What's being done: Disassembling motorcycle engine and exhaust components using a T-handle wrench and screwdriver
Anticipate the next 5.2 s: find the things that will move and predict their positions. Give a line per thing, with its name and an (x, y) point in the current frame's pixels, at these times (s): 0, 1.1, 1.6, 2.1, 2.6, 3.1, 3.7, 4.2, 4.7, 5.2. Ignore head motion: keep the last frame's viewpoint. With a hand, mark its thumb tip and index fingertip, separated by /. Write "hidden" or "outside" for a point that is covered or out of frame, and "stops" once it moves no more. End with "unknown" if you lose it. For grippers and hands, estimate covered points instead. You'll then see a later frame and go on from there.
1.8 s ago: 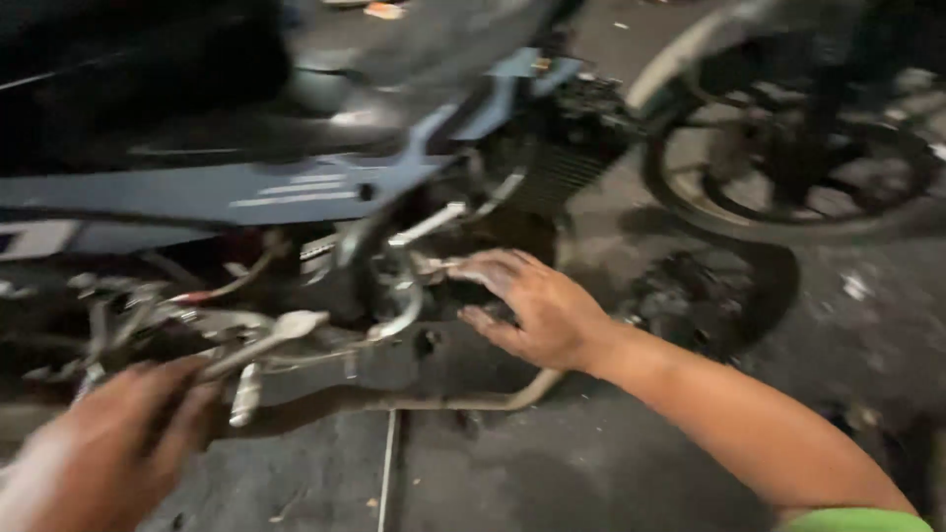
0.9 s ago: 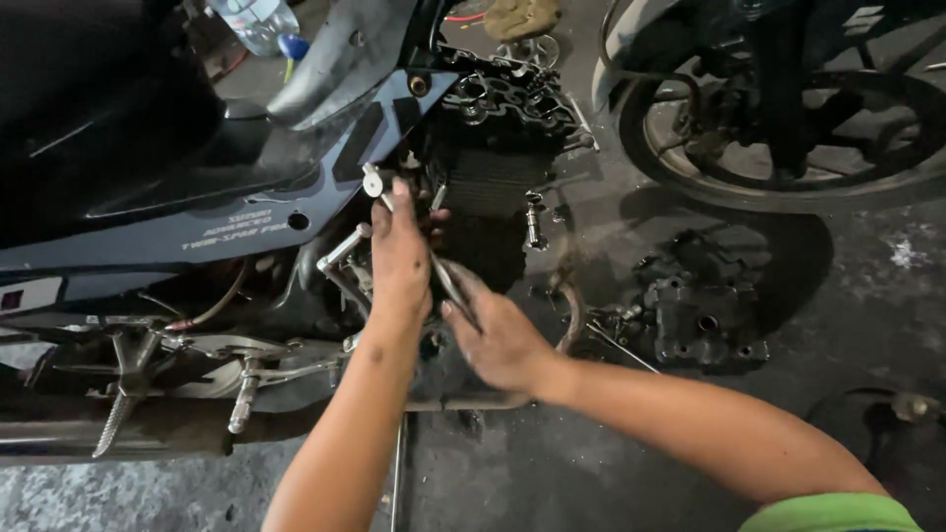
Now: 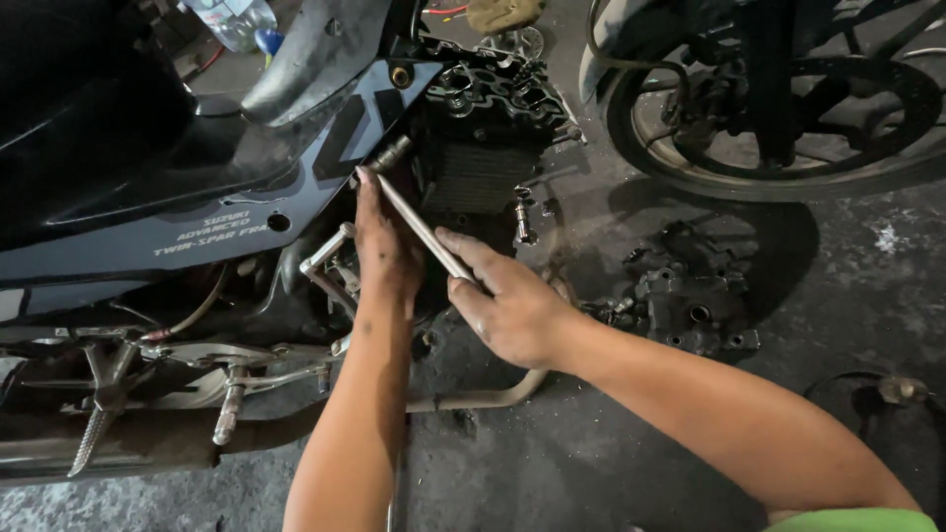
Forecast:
silver sliding T-handle socket wrench: (420, 228) (628, 381) (629, 402) (613, 401) stops
left hand: (373, 153)/(383, 150) (427, 128)/(420, 125) (416, 139)/(408, 135) (425, 151)/(421, 152) (438, 192)/(430, 178) (462, 219)/(434, 211) (466, 215)/(423, 201) (465, 208)/(418, 202) (469, 208)/(414, 201) (469, 211)/(422, 199)
right hand: (460, 291)/(441, 243) (576, 395)/(593, 385) (602, 414)/(605, 405) (540, 334)/(557, 334) (469, 224)/(494, 224) (481, 233)/(506, 212) (488, 239)/(500, 218) (531, 251)/(540, 245) (534, 246)/(548, 256) (539, 248)/(547, 252)

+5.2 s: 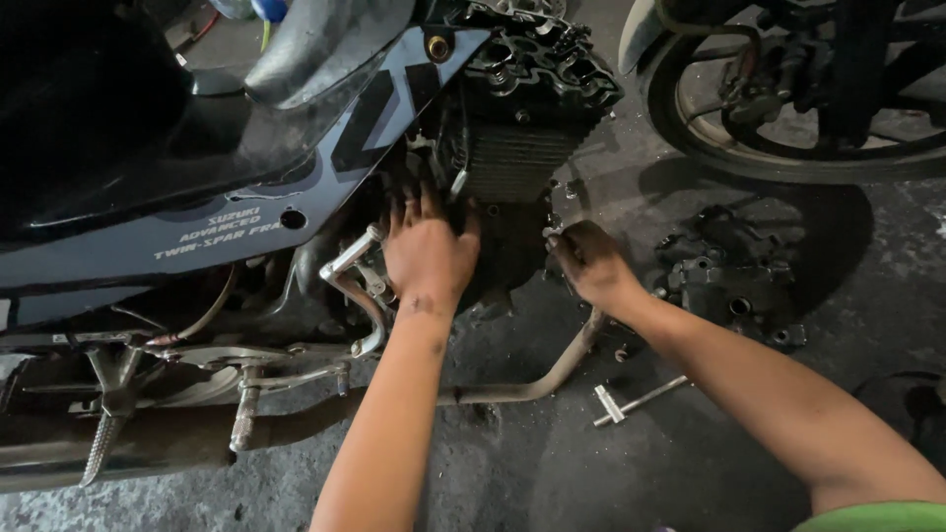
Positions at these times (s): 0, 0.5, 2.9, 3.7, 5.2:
right hand: (554, 242)/(562, 246) (609, 235)/(621, 232) (933, 498)/(925, 476) unknown

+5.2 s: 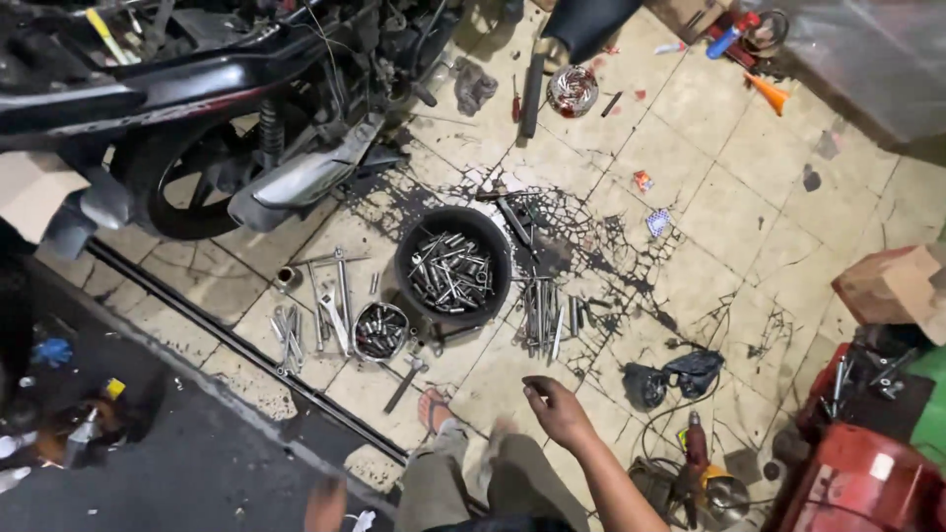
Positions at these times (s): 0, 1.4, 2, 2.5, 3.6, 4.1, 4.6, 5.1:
green-handled screwdriver: hidden (591, 211) (559, 235) (588, 234) hidden outside outside outside
left hand: (362, 447)/(358, 436) (493, 256)/(488, 252) (505, 268)/(501, 263) (502, 271)/(499, 268) (499, 415)/(473, 413) outside outside outside
right hand: (528, 394)/(526, 384) (529, 265)/(529, 258) (555, 251)/(561, 258) (577, 249)/(583, 252) unknown

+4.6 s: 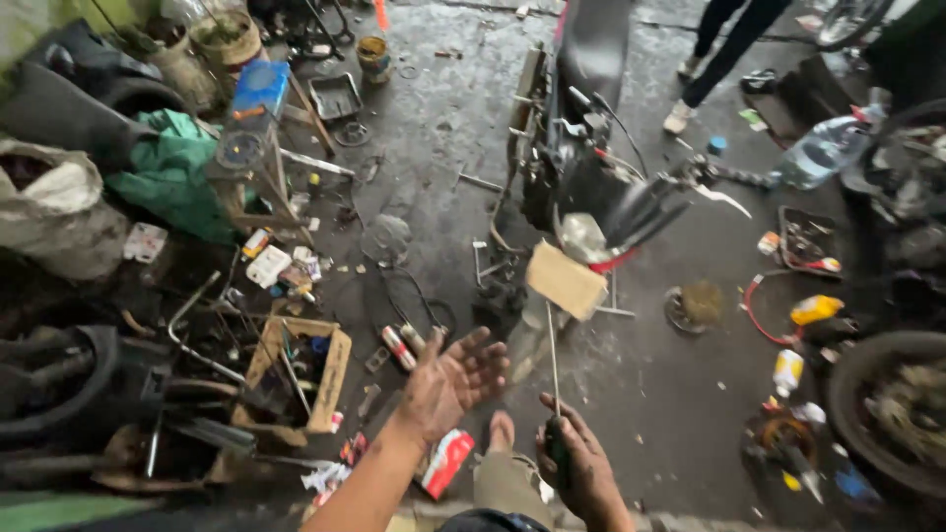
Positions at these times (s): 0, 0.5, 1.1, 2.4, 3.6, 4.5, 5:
green-handled screwdriver: (557, 414) (571, 224) (545, 191) (524, 194) (538, 192) (534, 186) (529, 189)
left hand: (432, 332)/(484, 337) (382, 257)/(392, 254) (470, 114)/(473, 124) (533, 207)/(543, 209) (541, 207)/(551, 209) (530, 205)/(540, 202) (527, 212)/(532, 203)
right hand: (564, 428)/(548, 402) (576, 261)/(566, 261) (537, 223)/(538, 225) (528, 221)/(534, 219) (539, 215)/(543, 216) (541, 205)/(544, 210) (541, 206)/(545, 215)

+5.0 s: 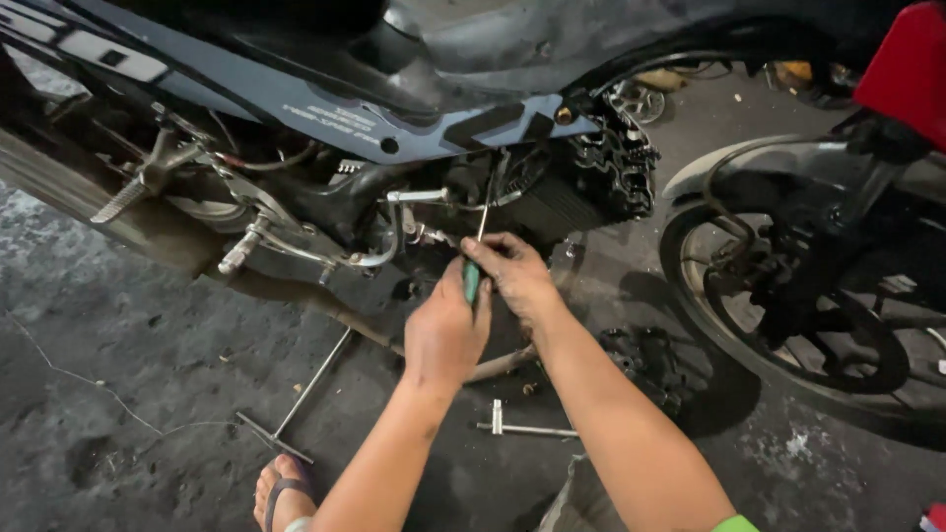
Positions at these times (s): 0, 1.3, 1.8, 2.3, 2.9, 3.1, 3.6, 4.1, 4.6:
green-handled screwdriver: (475, 257) (471, 236) (471, 247) (464, 245) (455, 247) (456, 250) (444, 265) (447, 267) (440, 285)
left hand: (487, 288)/(461, 261) (480, 280)/(444, 275) (457, 262)/(456, 276) (429, 252)/(468, 279) (424, 273)/(453, 305) (451, 280)/(432, 282) (414, 282)/(441, 310) (423, 286)/(457, 303) (477, 203)/(469, 195)
right hand: (468, 241)/(476, 241) (467, 227)/(455, 226) (470, 233)/(460, 238) (466, 238)/(453, 229) (456, 238)/(446, 238) (457, 240)/(459, 239) (445, 259)/(434, 252) (449, 258)/(437, 247) (459, 269)/(461, 240)

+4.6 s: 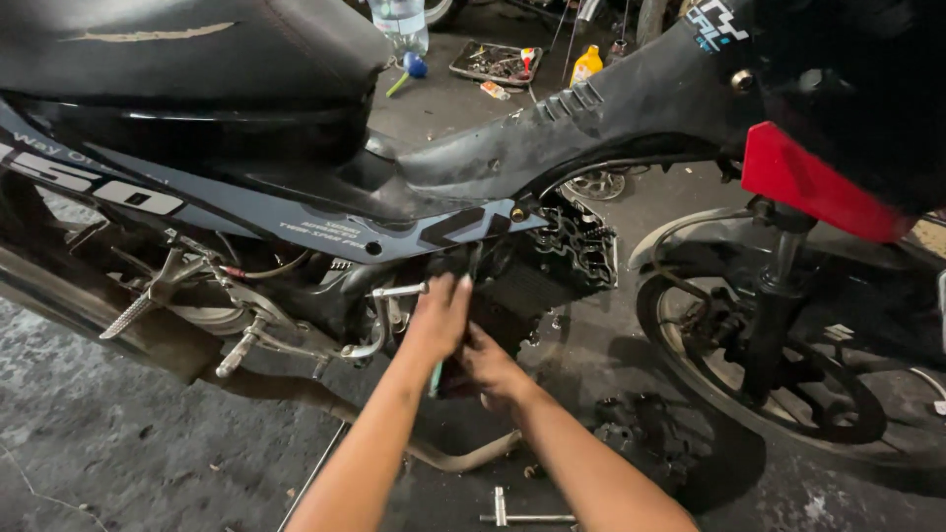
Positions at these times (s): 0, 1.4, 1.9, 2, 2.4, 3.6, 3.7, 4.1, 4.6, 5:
green-handled screwdriver: (439, 366) (451, 350) stops
left hand: (465, 290)/(459, 282) (466, 277)/(459, 285) (468, 275)/(461, 282) (465, 277)/(459, 281) (469, 273)/(462, 282) (472, 272)/(461, 282) (474, 269)/(463, 279) (471, 278)/(464, 285) stops
right hand: (456, 349)/(456, 322) (445, 367)/(451, 362) (436, 367)/(446, 368) (437, 364)/(446, 369) (431, 371)/(441, 363) (443, 380)/(446, 368) (441, 378)/(451, 368) (446, 378)/(448, 366) (443, 384)/(444, 371) (442, 375)/(448, 370)

